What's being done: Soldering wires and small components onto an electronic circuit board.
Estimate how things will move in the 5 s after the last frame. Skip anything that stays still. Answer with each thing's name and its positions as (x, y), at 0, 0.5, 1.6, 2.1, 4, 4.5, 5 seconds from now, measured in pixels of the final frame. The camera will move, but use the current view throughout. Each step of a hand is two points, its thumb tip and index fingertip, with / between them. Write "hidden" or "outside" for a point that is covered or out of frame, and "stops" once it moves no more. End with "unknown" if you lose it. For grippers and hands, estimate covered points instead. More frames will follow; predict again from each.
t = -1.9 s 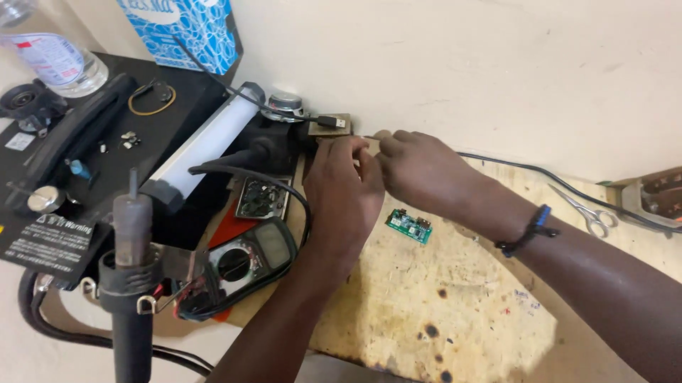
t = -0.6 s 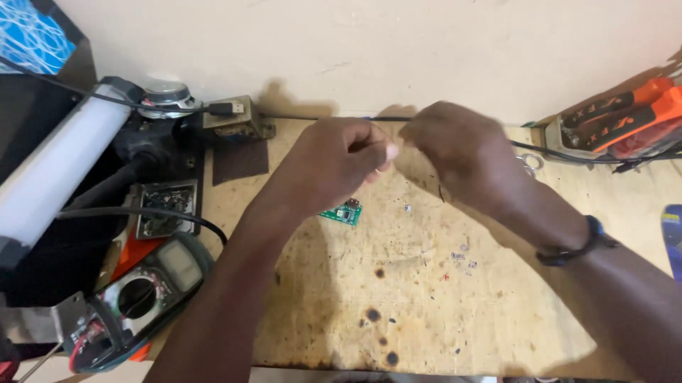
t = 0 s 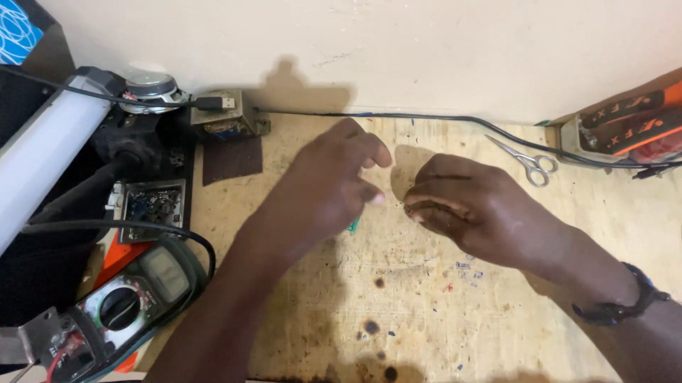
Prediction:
small silver connector: hidden hidden hidden (431, 163) (444, 178) stops
left hand: (378, 197)/(388, 173) (380, 173)/(378, 181) (381, 147)/(377, 152) (430, 179)/(428, 151) (440, 187)/(437, 172) (442, 191)/(438, 176) (443, 192)/(438, 177)
right hand: (412, 217)/(403, 205) (407, 213)/(406, 211) (413, 200)/(412, 198) (440, 167)/(437, 168) unknown

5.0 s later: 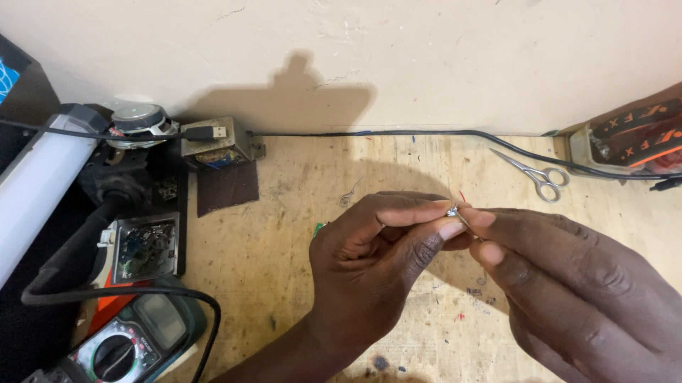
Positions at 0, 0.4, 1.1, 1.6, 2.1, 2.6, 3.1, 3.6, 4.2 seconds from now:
small silver connector: (452, 212) (454, 211) (459, 221) (458, 214) (461, 216) (458, 214) (456, 213) (461, 223) (462, 229)
thin metal needle: (469, 228) (465, 224) (485, 237) (486, 240) (486, 241) (489, 234) (583, 188) hidden hidden
short red and black wires: (462, 197) (463, 195) (462, 198) (461, 194) (463, 195) (463, 195) (467, 205) (474, 215) hidden
left hand: (448, 231)/(442, 215) (449, 233)/(444, 217) (454, 239)/(450, 222) (450, 235)/(451, 215) (454, 235)/(452, 217) (451, 233)/(453, 214) (451, 231)/(455, 214) (462, 236)/(462, 224) (466, 243)/(470, 238)
right hand: (495, 271)/(488, 237) (496, 281)/(477, 253) (476, 273)/(507, 250) (503, 282)/(488, 225) (506, 284)/(482, 226) (509, 264)/(488, 219) (528, 195)/(507, 168) (486, 204)/(479, 190) (476, 215)/(463, 199)

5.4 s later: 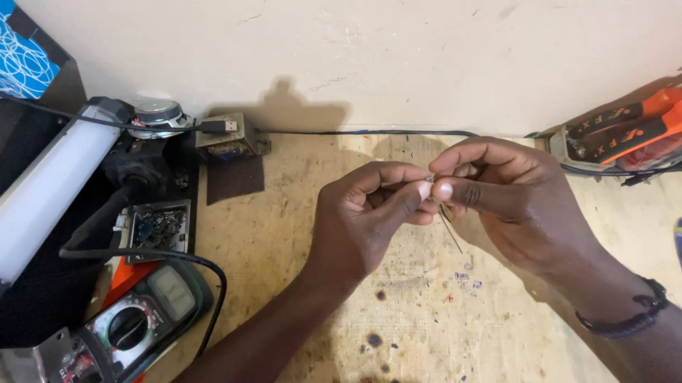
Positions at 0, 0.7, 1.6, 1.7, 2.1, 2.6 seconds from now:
small silver connector: (429, 179) (433, 188) hidden hidden hidden (402, 224)
thin metal needle: (451, 231) (452, 239) (453, 241) stops
left hand: (424, 192)/(427, 178) (431, 201)/(438, 196) (418, 194)/(435, 202) (418, 195)/(432, 199) (392, 177)/(398, 182) (341, 149)/(341, 142)
right hand: (442, 193)/(434, 169) (442, 200)/(437, 180) (436, 199)/(434, 186) (435, 201)/(433, 185) (422, 209)/(420, 214) (428, 193)/(421, 196)

